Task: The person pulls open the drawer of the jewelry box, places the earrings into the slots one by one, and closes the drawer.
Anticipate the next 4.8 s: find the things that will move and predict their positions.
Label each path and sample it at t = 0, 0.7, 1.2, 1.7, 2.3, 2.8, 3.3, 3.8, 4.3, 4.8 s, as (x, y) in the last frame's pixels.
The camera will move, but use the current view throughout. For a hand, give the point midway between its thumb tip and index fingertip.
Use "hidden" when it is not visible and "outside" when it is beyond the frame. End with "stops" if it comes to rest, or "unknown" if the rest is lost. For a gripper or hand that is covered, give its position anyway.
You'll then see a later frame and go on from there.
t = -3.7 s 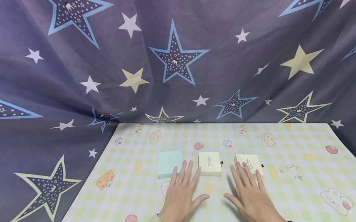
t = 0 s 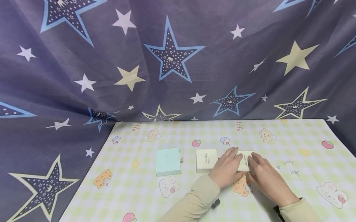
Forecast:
cream jewelry box with sliding drawer: (244, 161) (244, 161) (244, 163) (243, 168) (242, 174) (240, 177) (239, 179) (237, 181) (233, 184) (226, 186)
left hand: (237, 163) (238, 164) (237, 166) (236, 172) (234, 177) (232, 180) (230, 183) (229, 185) (225, 187) (219, 190)
right hand: (242, 164) (242, 164) (241, 167) (240, 174) (239, 183) (237, 187) (236, 187) (235, 189) (232, 192) (224, 191)

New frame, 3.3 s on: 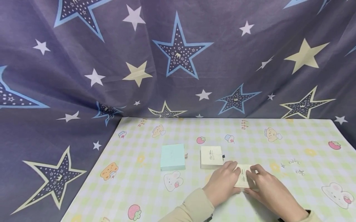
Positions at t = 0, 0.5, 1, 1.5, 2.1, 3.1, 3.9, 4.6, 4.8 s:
cream jewelry box with sliding drawer: (244, 176) (242, 177) (238, 180) (230, 182) (223, 182) stops
left hand: (235, 179) (233, 181) (229, 184) (223, 186) (215, 185) (211, 185) stops
right hand: (240, 184) (240, 186) (236, 189) (228, 187) (220, 187) (221, 181) (226, 180) (226, 184) (226, 184)

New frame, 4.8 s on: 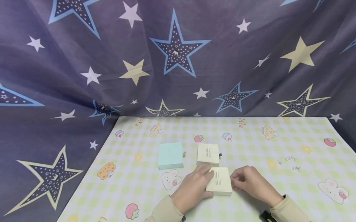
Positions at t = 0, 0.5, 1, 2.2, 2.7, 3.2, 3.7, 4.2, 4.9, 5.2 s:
left hand: (209, 183) (209, 184) (208, 184) (209, 184) (209, 184) (211, 183) (218, 180) stops
right hand: (224, 182) (229, 182) (234, 182) (242, 182) (242, 182) (241, 181) (241, 176) (244, 179) (243, 178) (248, 171)

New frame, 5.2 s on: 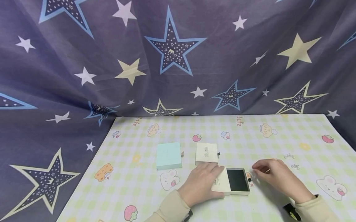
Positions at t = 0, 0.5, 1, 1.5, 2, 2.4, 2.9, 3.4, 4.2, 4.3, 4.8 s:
right hand: (246, 170) (263, 161) (275, 158) (275, 162) (273, 163) (273, 161) (274, 160) (273, 161) (268, 160) stops

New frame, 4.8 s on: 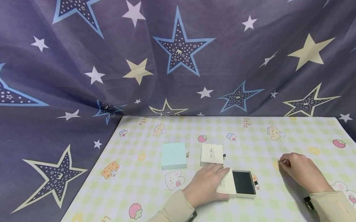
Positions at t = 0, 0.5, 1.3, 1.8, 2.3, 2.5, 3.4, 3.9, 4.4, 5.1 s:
small silver star earring: hidden hidden hidden (258, 170) (250, 175) (248, 177) (243, 181) stops
right hand: (275, 163) (276, 159) (263, 163) (253, 169) (245, 176) (243, 177) (237, 181) (237, 181) (237, 182) (247, 168)

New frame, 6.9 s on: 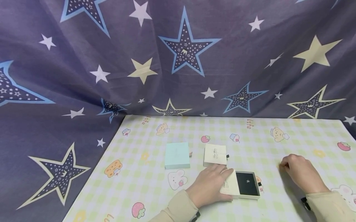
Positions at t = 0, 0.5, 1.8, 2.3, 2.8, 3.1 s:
small silver star earring: hidden (281, 165) (266, 169) (253, 172) (245, 178) (242, 180)
right hand: (276, 165) (277, 164) (260, 168) (248, 172) (239, 177) (236, 178)

